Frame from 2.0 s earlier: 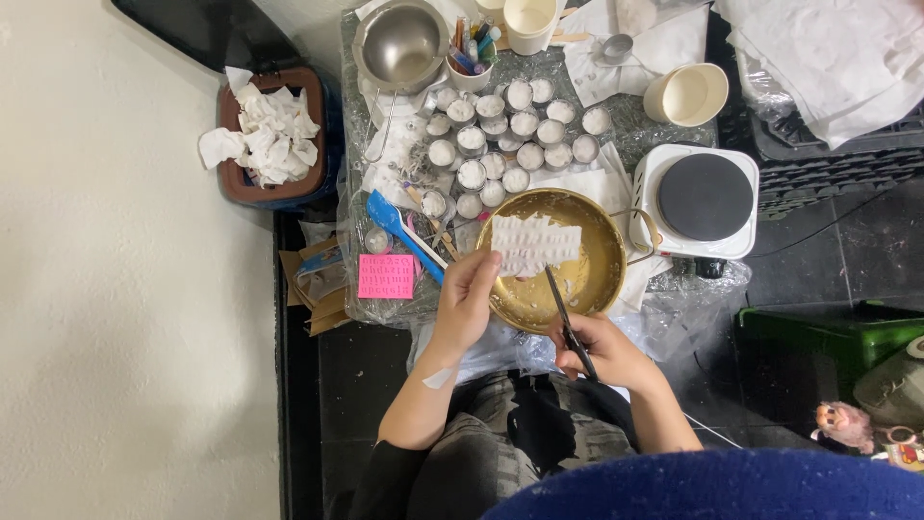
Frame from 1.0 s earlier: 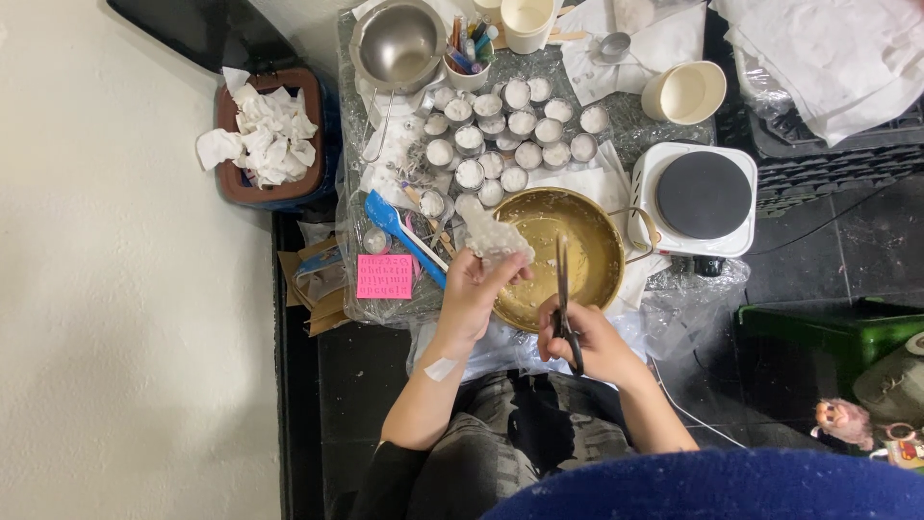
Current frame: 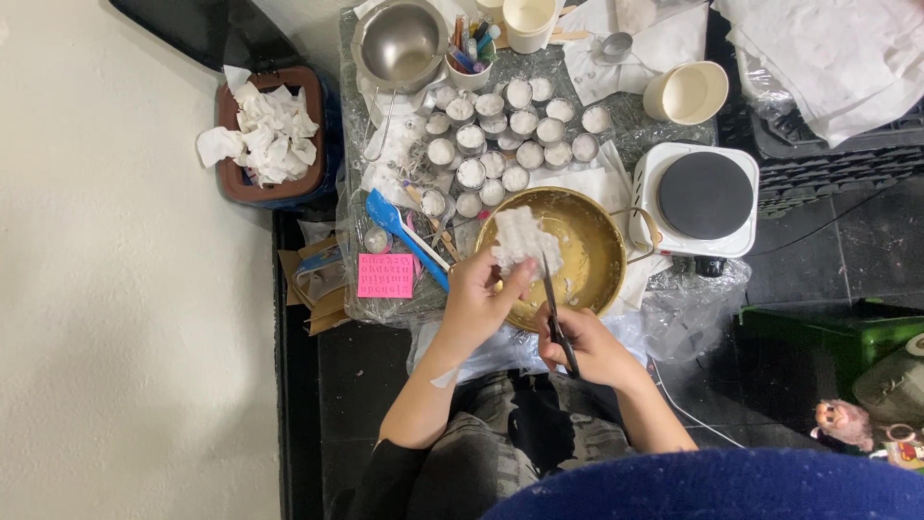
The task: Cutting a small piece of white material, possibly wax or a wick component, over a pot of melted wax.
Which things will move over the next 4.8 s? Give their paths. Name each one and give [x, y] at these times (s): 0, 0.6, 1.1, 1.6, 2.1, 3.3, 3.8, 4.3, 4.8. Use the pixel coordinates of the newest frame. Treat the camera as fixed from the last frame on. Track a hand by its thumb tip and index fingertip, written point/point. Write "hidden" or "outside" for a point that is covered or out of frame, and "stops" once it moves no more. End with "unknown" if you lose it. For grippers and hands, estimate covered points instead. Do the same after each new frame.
black-handled scissors: [554, 315] [561, 312] [564, 311] [563, 311] [564, 310] [615, 269] [611, 275] [611, 281] [587, 300]
white embossed wax sheet: [524, 241] [532, 250] [539, 260] [539, 268] [539, 275] [533, 265] [535, 270] [536, 264] [531, 250]
right hand: [540, 350]/[550, 343] [544, 343]/[555, 338] [548, 340]/[560, 334] [549, 342]/[558, 337] [548, 337]/[560, 335] [576, 283]/[574, 284] [569, 290]/[566, 286] [565, 292]/[569, 288] [577, 327]/[560, 316]

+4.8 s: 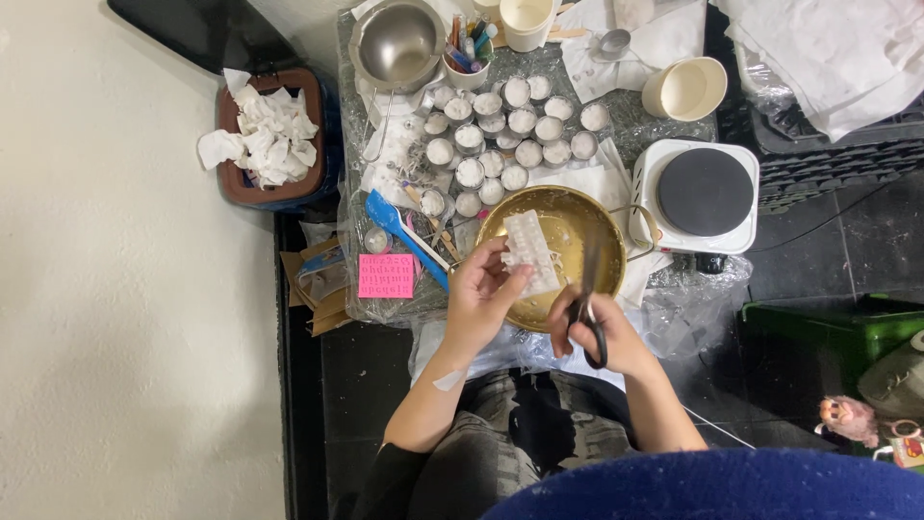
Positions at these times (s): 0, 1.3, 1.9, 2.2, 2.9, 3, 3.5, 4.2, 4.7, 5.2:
black-handled scissors: [586, 300] [564, 331] [567, 334] [568, 335] [569, 342] [568, 342] [570, 345] [572, 340] [583, 330] [621, 256]
white embossed wax sheet: [530, 251] [534, 249] [540, 255] [540, 256] [542, 266] [541, 266] [541, 260] [549, 265] [546, 258] [556, 258]
right hand: [576, 328]/[560, 317] [553, 364]/[563, 361] [558, 368]/[571, 367] [563, 371]/[576, 371] [570, 383]/[577, 374] [572, 383]/[579, 374] [568, 383]/[583, 373] [558, 374]/[581, 369] [568, 375]/[582, 346] [565, 285]/[591, 267]

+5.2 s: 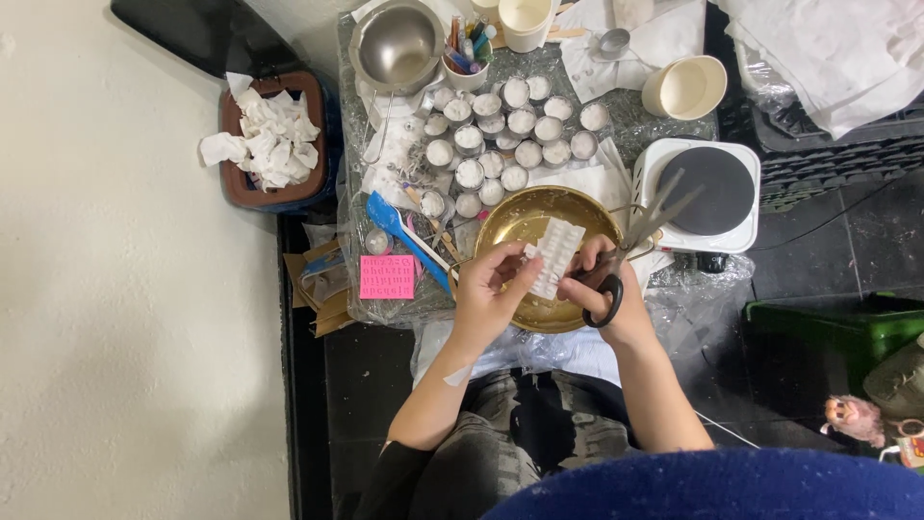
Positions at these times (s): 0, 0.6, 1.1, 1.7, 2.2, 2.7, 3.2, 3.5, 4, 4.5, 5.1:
black-handled scissors: [619, 254] [618, 252] [628, 264] [634, 253] [631, 259] [629, 255] [627, 251] [625, 254] [638, 249] [611, 256] [625, 258]
white embossed wax sheet: [554, 257] [561, 265] [550, 252] [535, 271] [526, 283] [535, 270] [522, 288] [520, 282] [532, 272] [531, 249] [526, 251]
left hand: [536, 269]/[532, 249] [542, 273]/[545, 258] [538, 268]/[535, 247] [535, 274]/[522, 241] [557, 286]/[555, 268] [560, 289]/[557, 275] [560, 290]/[555, 277] [542, 280]/[540, 274] [519, 283]/[512, 261] [530, 257]/[511, 250] [533, 269]/[523, 236]
right hand: [563, 283]/[590, 266] [563, 291]/[578, 252] [564, 278]/[595, 260] [573, 268]/[601, 254] [566, 277]/[592, 260] [568, 279]/[595, 263] [567, 279]/[593, 261] [567, 275]/[593, 261] [588, 264]/[605, 254] [559, 286]/[579, 263] [564, 281]/[589, 261]

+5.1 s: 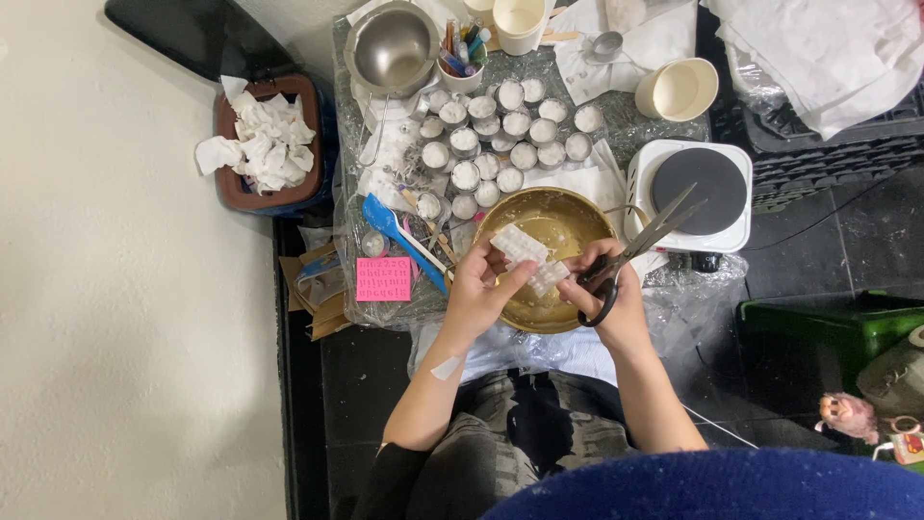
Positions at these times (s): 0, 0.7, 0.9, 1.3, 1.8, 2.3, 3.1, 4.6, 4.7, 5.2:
black-handled scissors: [622, 257] [618, 252] [622, 253] [633, 252] [574, 298] [557, 319] [560, 319] [570, 329] [570, 330] [574, 337]
white embossed wax sheet: [524, 251] [509, 243] [519, 244] [528, 293] stops
small white wax piece: hidden [551, 273] [556, 265] [561, 265] [535, 258] [533, 255] [529, 256] [532, 261] [533, 263] [537, 269]
left hand: [530, 269]/[520, 236] [520, 261]/[513, 246] [522, 269]/[505, 258] [554, 301]/[544, 251] [523, 265]/[522, 248] [516, 260]/[517, 246] [519, 266]/[505, 230] [519, 265]/[522, 247] [520, 266]/[525, 248] [521, 270]/[533, 251]
right hand: [562, 281]/[586, 261] [562, 275]/[587, 260] [567, 270]/[594, 255] [575, 271]/[603, 256] [571, 329]/[552, 315] [542, 352]/[552, 347] [548, 351]/[566, 345] [571, 369]/[576, 360] [572, 370]/[575, 360] [576, 374]/[583, 364]

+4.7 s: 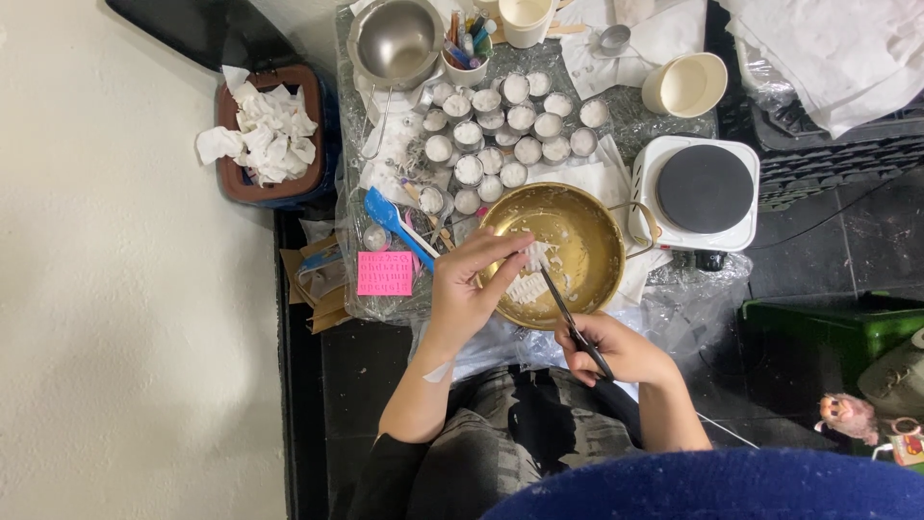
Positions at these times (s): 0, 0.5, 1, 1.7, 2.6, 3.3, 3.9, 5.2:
black-handled scissors: [572, 324] [576, 331] [578, 325] [578, 325] [609, 316] [604, 257] [556, 316] [556, 313]
left hand: [522, 259]/[528, 241] [523, 263]/[535, 244] [539, 272]/[531, 253] [537, 276]/[536, 255] [540, 248]/[539, 240] [534, 253]/[539, 241] [524, 256]/[515, 238] [526, 257]/[523, 242]
right hand: [573, 364]/[577, 354] [578, 369]/[585, 358] [578, 362]/[583, 352] [575, 362]/[585, 353] [586, 321]/[595, 326] [571, 262]/[599, 254] [548, 356]/[551, 341] [543, 343]/[553, 337]

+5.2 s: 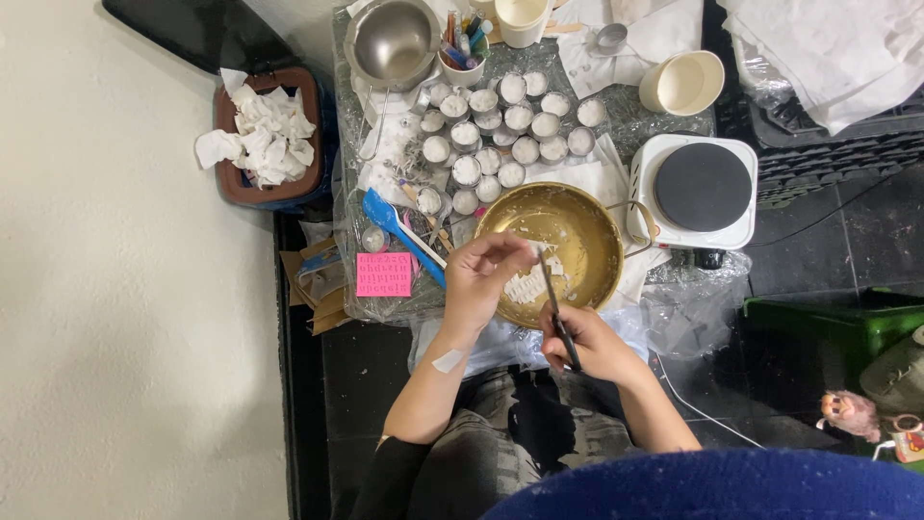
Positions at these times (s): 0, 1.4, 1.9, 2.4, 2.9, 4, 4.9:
black-handled scissors: [557, 315] [564, 328] [574, 330] [579, 334] [581, 334] [581, 334] [601, 257]
small white wax piece: [539, 251] [532, 265] [530, 267] [532, 272] [532, 274] [534, 277] [549, 270]
left hand: [527, 259]/[523, 244] [527, 273]/[524, 259] [521, 268]/[526, 257] [523, 271]/[527, 262] [525, 274]/[528, 265] [525, 278]/[528, 272] [543, 274]/[541, 261]
right hand: [545, 345]/[555, 339] [554, 364]/[573, 356] [563, 369]/[577, 357] [565, 370]/[586, 361] [568, 371]/[587, 360] [569, 372]/[590, 362] [553, 285]/[559, 263]

